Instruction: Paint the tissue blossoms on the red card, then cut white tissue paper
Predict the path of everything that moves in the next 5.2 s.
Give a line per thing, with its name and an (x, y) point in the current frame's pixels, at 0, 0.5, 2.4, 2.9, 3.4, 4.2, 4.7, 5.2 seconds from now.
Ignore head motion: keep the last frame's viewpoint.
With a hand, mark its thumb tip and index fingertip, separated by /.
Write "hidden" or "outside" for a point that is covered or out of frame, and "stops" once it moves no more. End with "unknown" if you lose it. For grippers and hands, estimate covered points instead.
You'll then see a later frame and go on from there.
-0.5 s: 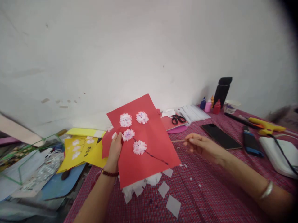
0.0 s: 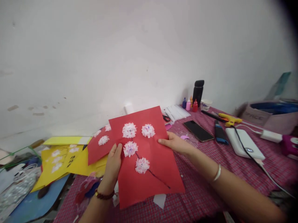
red card with four tissue blossoms and a painted branch: (145, 156) (153, 174) hidden hidden hidden hidden hidden hidden
wooden paintbrush: hidden hidden hidden (163, 159) (163, 159) (163, 159) (164, 159) (173, 136)
right hand: (159, 140)/(155, 137) (168, 147)/(170, 147) outside (142, 154)/(140, 151) (197, 139)/(197, 142) (207, 160)/(212, 163) (178, 144)/(178, 144) (169, 134)/(160, 127)

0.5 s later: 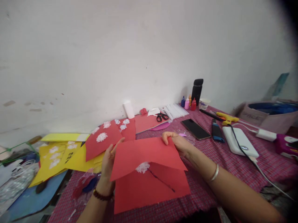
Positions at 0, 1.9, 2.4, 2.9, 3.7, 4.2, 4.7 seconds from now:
wooden paintbrush: hidden hidden (160, 156) (160, 156) (160, 156) (161, 156) (170, 134)
right hand: (165, 144)/(167, 144) outside (139, 150)/(137, 148) (194, 137)/(194, 139) (203, 157)/(207, 160) (175, 141)/(175, 141) (166, 132)/(158, 124)

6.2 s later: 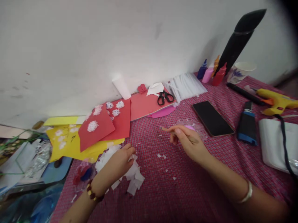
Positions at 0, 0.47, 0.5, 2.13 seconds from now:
wooden paintbrush: (179, 133) (177, 136) (178, 135) (173, 141)
left hand: (131, 159)/(135, 159) (118, 101)/(117, 103) (117, 98)/(117, 100) (157, 85)/(158, 87)
right hand: (175, 129)/(167, 133) (170, 134)/(165, 131) (170, 134)/(165, 131) (169, 138)/(161, 137)

